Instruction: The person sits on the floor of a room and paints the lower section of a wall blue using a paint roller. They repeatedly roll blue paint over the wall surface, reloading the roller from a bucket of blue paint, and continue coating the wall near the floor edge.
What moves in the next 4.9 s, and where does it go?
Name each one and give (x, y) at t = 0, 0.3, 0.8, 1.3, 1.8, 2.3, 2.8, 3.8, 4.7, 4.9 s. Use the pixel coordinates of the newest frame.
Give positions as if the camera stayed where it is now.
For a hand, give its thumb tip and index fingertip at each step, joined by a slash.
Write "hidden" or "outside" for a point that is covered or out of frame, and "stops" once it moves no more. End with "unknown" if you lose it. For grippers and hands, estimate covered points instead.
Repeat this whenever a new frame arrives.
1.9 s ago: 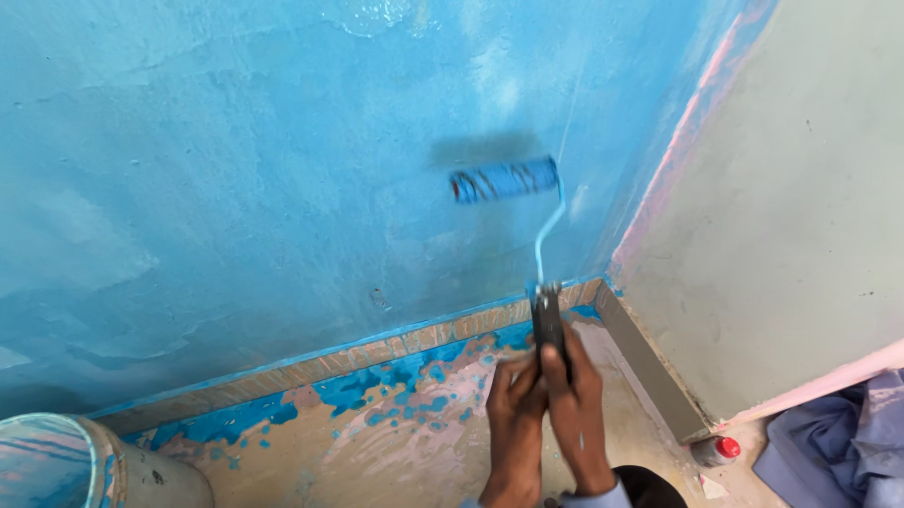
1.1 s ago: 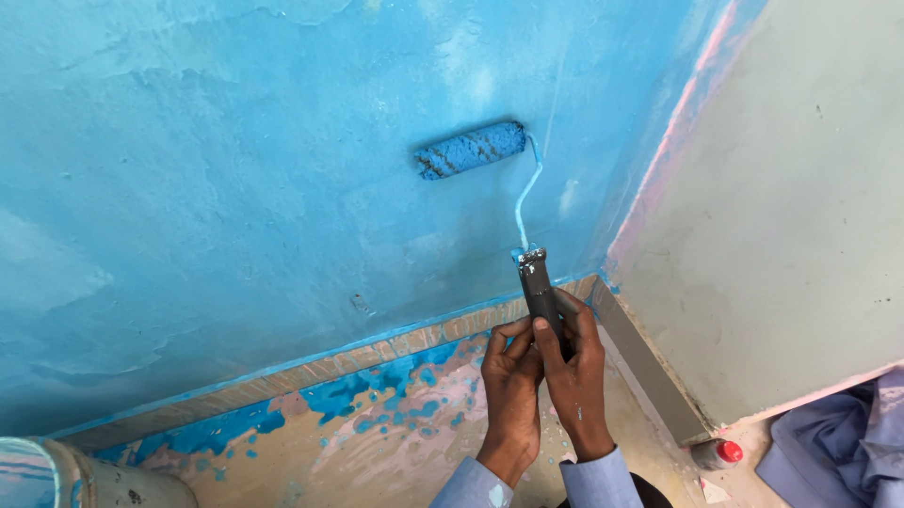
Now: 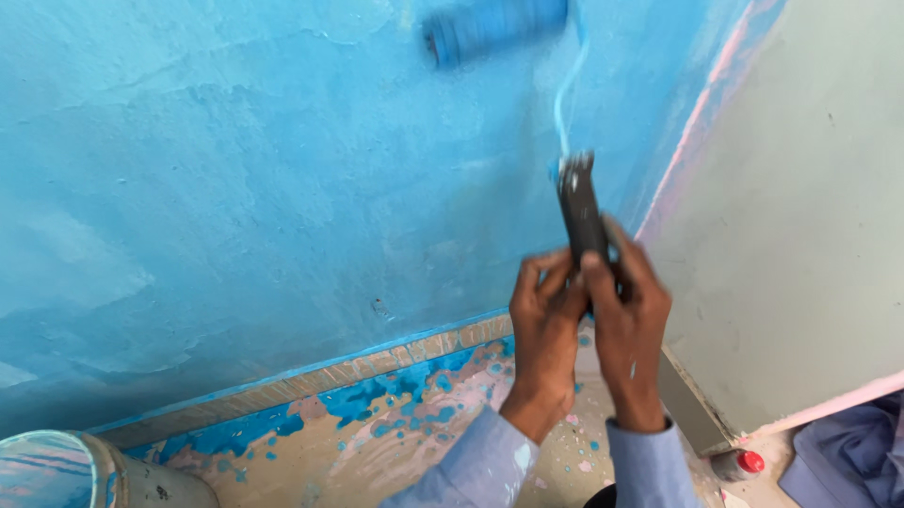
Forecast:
small blue paint roller with black handle: (561, 130) (558, 218) (589, 70) (581, 185) (611, 93) (583, 268) (556, 212) (510, 305) (473, 322) (470, 334)
left hand: (583, 276)/(575, 262) (583, 339)/(580, 326) (601, 220)/(589, 206) (600, 313)/(591, 297) (621, 254)/(608, 239) (620, 371)/(611, 338) (584, 334)/(577, 295) (531, 405)/(527, 370) (491, 423)/(490, 386) (488, 430)/(487, 394)
right hand: (592, 260)/(607, 221) (588, 329)/(599, 297) (611, 249)/(631, 201) (601, 330)/(623, 279) (621, 280)/(648, 236) (616, 400)/(632, 338) (575, 356)/(598, 302) (518, 417)/(540, 361) (481, 430)/(501, 378) (477, 439)/(496, 383)

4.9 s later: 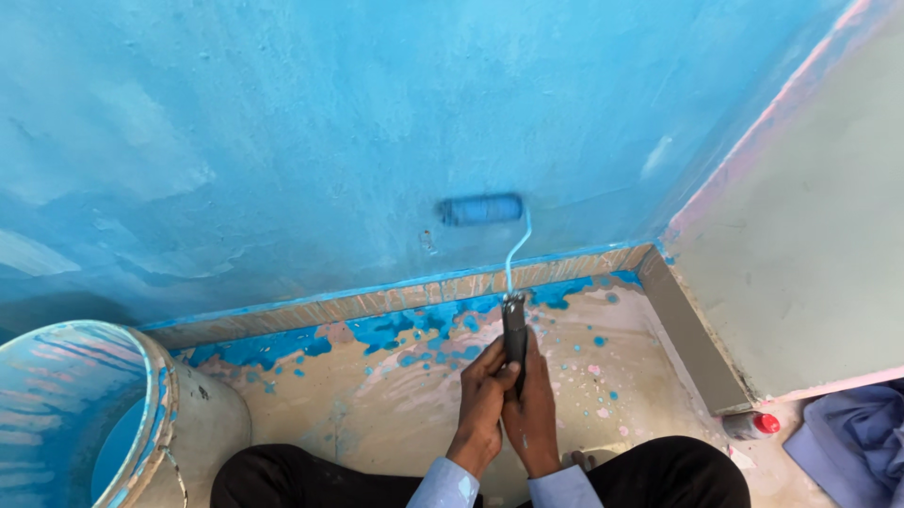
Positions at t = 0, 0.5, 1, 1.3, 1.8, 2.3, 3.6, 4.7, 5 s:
small blue paint roller with black handle: (508, 275) (496, 270) (463, 325) (442, 337) (447, 303) (447, 310) (453, 328) (352, 287) (339, 298)
left hand: (518, 367)/(517, 334) (505, 367)/(506, 331) (474, 411)/(474, 382) (450, 418)/(455, 392) (454, 395)/(447, 362) (456, 400)/(454, 373) (469, 422)/(464, 395) (378, 386)/(363, 351) (340, 401)/(333, 367)
right hand: (505, 374)/(530, 325) (493, 378)/(520, 325) (467, 426)/(474, 382) (444, 437)/(451, 392) (442, 403)/(458, 360) (449, 415)/(461, 363) (460, 429)/(470, 385) (357, 405)/(369, 350) (327, 421)/(348, 361)

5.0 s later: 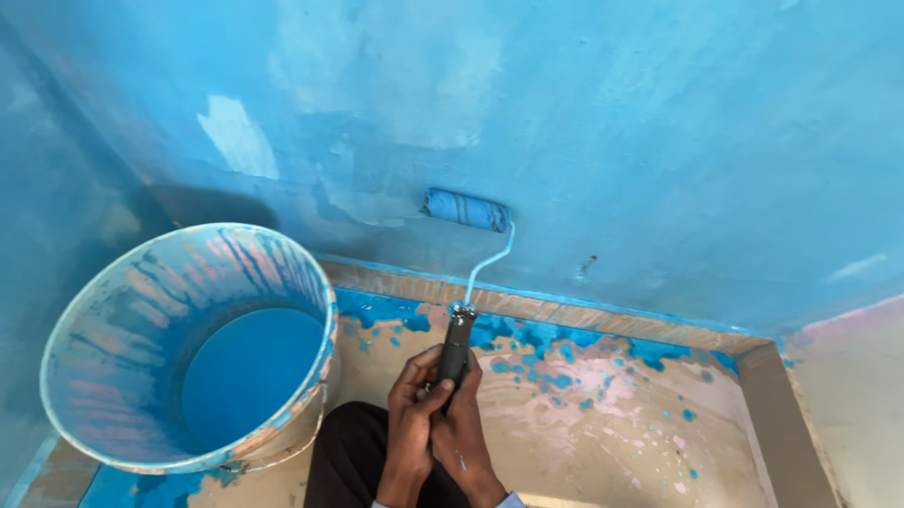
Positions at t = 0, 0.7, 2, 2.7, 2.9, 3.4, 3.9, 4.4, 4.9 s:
small blue paint roller with black handle: (470, 285) (436, 276) (354, 186) (380, 198) (322, 188) (365, 185) (265, 148) (356, 158) (365, 180)
left hand: (451, 385)/(446, 348) (452, 374)/(444, 340) (447, 315)/(439, 253) (461, 320)/(458, 252) (425, 306)/(414, 248) (442, 325)/(446, 250) (389, 315)/(378, 238) (457, 338)/(445, 241) (406, 296)/(427, 248)
right hand: (423, 398)/(457, 348) (432, 395)/(454, 337) (455, 274)/(426, 213) (488, 288)/(454, 222) (421, 260)/(387, 210) (477, 257)/(446, 209) (385, 226)/(346, 172) (469, 249)/(430, 188) (450, 267)/(428, 211)

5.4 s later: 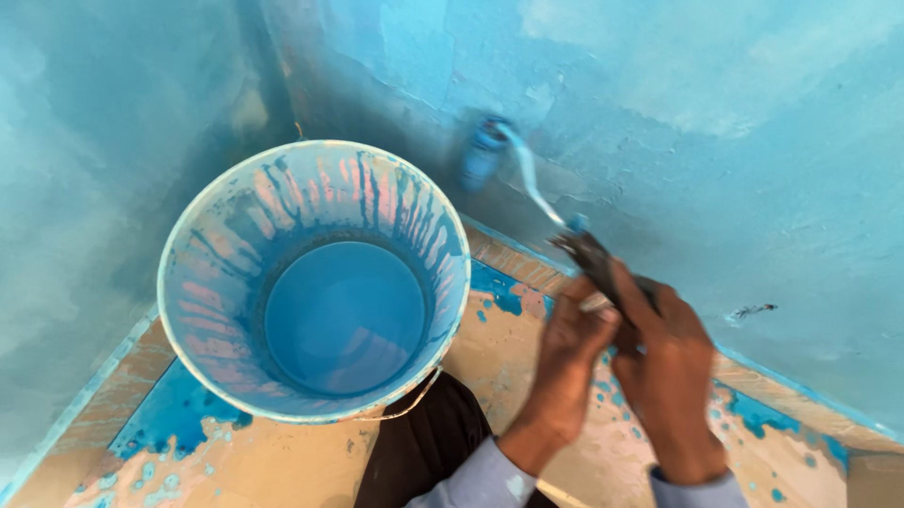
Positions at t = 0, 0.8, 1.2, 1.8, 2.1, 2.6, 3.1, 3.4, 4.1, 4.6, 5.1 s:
small blue paint roller with black handle: (547, 207) (549, 260) (476, 228) (665, 345) (649, 337) (647, 335) (701, 399) (709, 392) (685, 391) (756, 371) (704, 377)
left hand: (612, 314)/(606, 272) (606, 351)/(593, 318) (532, 311)/(525, 280) (699, 464)/(697, 406) (676, 439)/(678, 399) (661, 444)/(672, 395) outside/(673, 444) outside/(674, 450) outside/(661, 461) outside/(682, 441) (674, 500)/(651, 439)
right hand: (631, 331)/(615, 259) (606, 372)/(605, 310) (543, 335)/(531, 275) (700, 468)/(713, 403) (687, 446)/(694, 393) (678, 440)/(695, 394) (639, 481)/(679, 455) (649, 479)/(682, 448) (627, 474)/(657, 438) (674, 454)/(725, 419) (640, 449)/(682, 421)

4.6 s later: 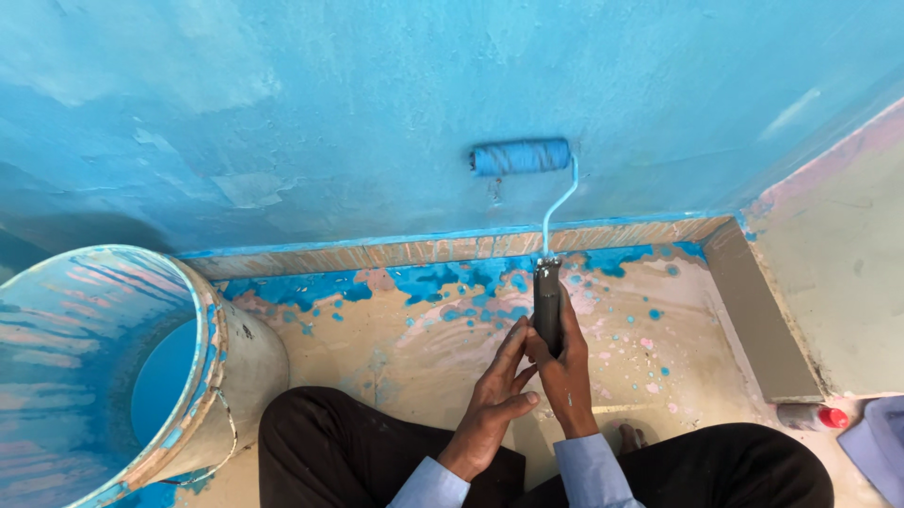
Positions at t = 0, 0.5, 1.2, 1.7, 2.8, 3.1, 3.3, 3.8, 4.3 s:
small blue paint roller with black handle: (545, 234) (532, 260) (528, 253) (529, 219) (506, 252) (520, 220) (528, 198) (513, 230) (497, 162)
left hand: (537, 400)/(525, 323) (527, 375)/(521, 335) (514, 353)/(512, 328) (500, 350)/(505, 313) (497, 383)/(487, 335) (508, 368)/(492, 314) (513, 364)/(497, 309) (515, 359)/(498, 311) (490, 323)/(475, 271)
right hand: (532, 336)/(558, 285) (523, 346)/(548, 304) (515, 336)/(544, 296) (509, 322)/(543, 275) (495, 333)/(516, 296) (503, 313)/(528, 270) (507, 304)/(532, 257) (495, 317)/(516, 276) (466, 277)/(491, 221)

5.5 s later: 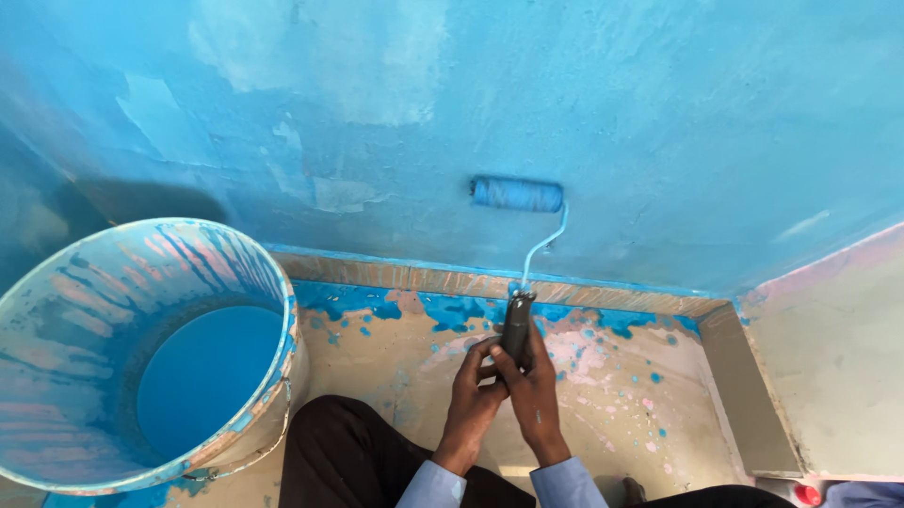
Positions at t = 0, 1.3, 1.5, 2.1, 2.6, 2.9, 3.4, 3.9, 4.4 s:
small blue paint roller with black handle: (525, 272) (515, 281) (501, 304) (522, 270) (513, 297) (560, 227) (563, 294) (632, 207) (569, 290)
left hand: (510, 379)/(506, 340) (500, 388)/(500, 349) (491, 401)/(490, 370) (512, 385)/(506, 342) (504, 406)/(504, 361) (555, 359)/(559, 307) (554, 395)/(553, 352) (593, 341)/(601, 289) (557, 386)/(554, 350)
right hand: (494, 351)/(517, 310) (489, 358)/(504, 324) (479, 378)/(489, 348) (506, 352)/(520, 316) (504, 374)/(518, 344) (557, 327)/(574, 287) (559, 367)/(567, 337) (616, 318)/(624, 277) (563, 360)/(567, 338)

